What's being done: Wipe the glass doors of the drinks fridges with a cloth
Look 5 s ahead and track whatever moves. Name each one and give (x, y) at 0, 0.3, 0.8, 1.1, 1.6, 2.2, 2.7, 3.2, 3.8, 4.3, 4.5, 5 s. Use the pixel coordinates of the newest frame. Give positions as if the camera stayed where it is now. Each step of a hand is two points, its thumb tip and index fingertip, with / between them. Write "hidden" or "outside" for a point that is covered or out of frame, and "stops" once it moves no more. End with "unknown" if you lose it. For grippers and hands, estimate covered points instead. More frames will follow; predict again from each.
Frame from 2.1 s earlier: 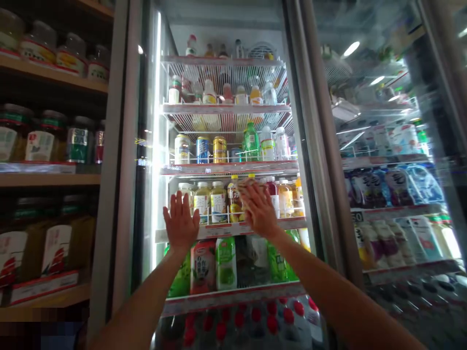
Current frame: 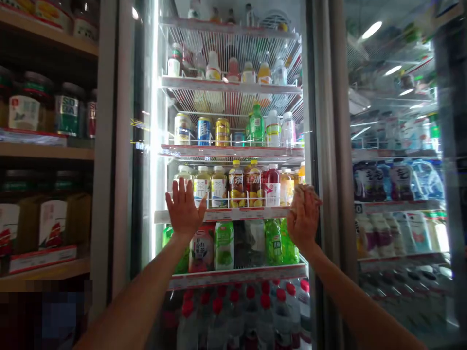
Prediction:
small brownish cloth: (306, 195) (253, 202) (283, 204) (262, 218) (268, 229) (299, 217) (300, 220) (285, 213) (223, 230) (195, 257) (192, 217) (159, 220)
left hand: (205, 199)/(190, 181) (204, 199)/(190, 181) (203, 206)/(191, 187) (212, 223)/(202, 203) (211, 223)/(202, 204) (209, 233)/(202, 216) (208, 238)/(202, 219) (208, 238)/(202, 219) (171, 244)/(170, 226) (151, 258)/(152, 238) (144, 259)/(145, 239) (123, 254)/(119, 234)
right hand: (287, 212)/(293, 194) (251, 224)/(244, 207) (274, 225)/(273, 207) (262, 238)/(257, 220) (268, 250)/(262, 233) (283, 236)/(284, 219) (285, 237)/(287, 220) (270, 235)/(271, 217) (233, 254)/(214, 240) (205, 275)/(182, 267) (196, 244)/(175, 230) (166, 248)/(142, 234)

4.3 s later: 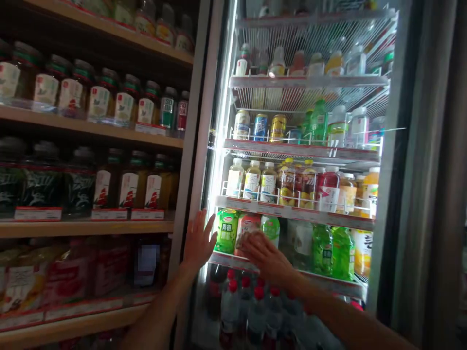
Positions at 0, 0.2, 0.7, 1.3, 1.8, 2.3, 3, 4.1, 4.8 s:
small brownish cloth: (250, 240) (251, 204) (224, 201) (247, 191) (272, 197) (288, 201) (360, 174) (337, 184) (394, 196)
left hand: (214, 231)/(215, 215) (209, 230)/(211, 214) (197, 222)/(196, 206) (212, 212)/(212, 197) (249, 197)/(245, 181) (258, 192)/(253, 175) (257, 192)/(253, 174) unknown
right hand: (258, 258)/(241, 245) (253, 229)/(238, 212) (227, 226)/(213, 210) (249, 216)/(236, 197) (276, 216)/(263, 201) (292, 220)/(277, 204) (340, 195)/(344, 173) (330, 205)/(329, 185) (368, 208)/(382, 187)

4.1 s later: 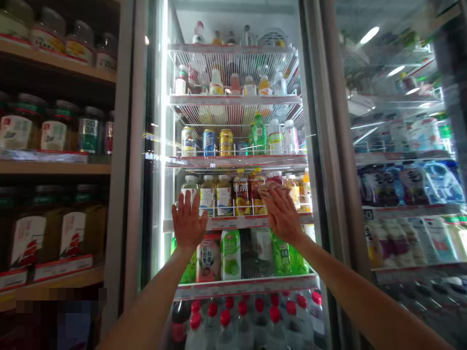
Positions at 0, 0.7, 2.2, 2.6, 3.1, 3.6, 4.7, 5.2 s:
small brownish cloth: (273, 191) (315, 194) (302, 221) (319, 226) (306, 236) (289, 236) (278, 224) (282, 215)
right hand: (272, 210)/(265, 193) (302, 206)/(306, 187) (287, 240)/(290, 223) (303, 242)/(306, 224) (293, 256)/(292, 237) (281, 258)/(279, 239) (273, 244)/(265, 226) (275, 236)/(269, 219)

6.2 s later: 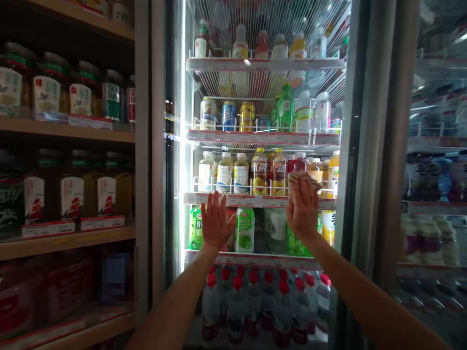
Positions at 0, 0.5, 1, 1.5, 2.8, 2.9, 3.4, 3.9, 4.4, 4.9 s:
small brownish cloth: (303, 183) (294, 181) (303, 171) (327, 167) (268, 164) (268, 167) (207, 148) (217, 150) (207, 174) (233, 184)
left hand: (235, 215)/(225, 197) (235, 215)/(225, 197) (235, 215)/(225, 197) (236, 216)/(226, 197) (275, 188)/(276, 170) (280, 181)/(280, 164) (225, 156)/(217, 140) (236, 161)/(231, 143) (221, 188)/(218, 170) (241, 199)/(245, 184)
right hand: (286, 203)/(289, 183) (280, 202)/(281, 181) (288, 190)/(289, 170) (309, 181)/(314, 159) (277, 182)/(280, 158) (294, 179)/(301, 155) (298, 184)/(302, 166) stops

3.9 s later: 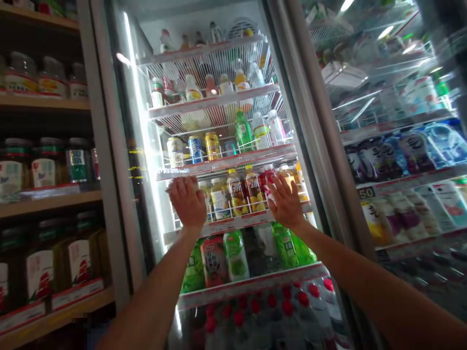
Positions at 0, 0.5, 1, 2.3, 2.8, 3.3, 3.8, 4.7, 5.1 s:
small brownish cloth: (182, 188) (178, 213) (207, 215) (160, 235) (174, 228) (174, 224) (159, 240) (182, 200) (210, 196)
left hand: (204, 192)/(196, 178) (195, 222)/(188, 206) (218, 228)/(217, 212) (182, 237)/(172, 222) (197, 233)/(187, 217) (197, 230)/(188, 215) (175, 241)/(164, 228) (201, 210)/(200, 194) (216, 211)/(222, 197)

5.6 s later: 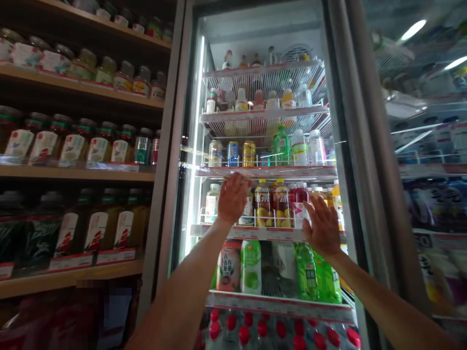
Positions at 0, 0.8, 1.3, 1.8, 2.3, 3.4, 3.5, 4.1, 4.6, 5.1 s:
small brownish cloth: (237, 183) (264, 189) (261, 197) (273, 210) (255, 216) (190, 229) (207, 231) (245, 225) (249, 222) (264, 230)
left hand: (246, 195)/(250, 183) (267, 201)/(274, 189) (261, 207)/(268, 195) (273, 225)/(281, 213) (259, 231)/(267, 218) (208, 235)/(204, 220) (222, 242)/(219, 226) (251, 240)/(256, 226) (255, 237)/(261, 224) (262, 244)/(273, 234)

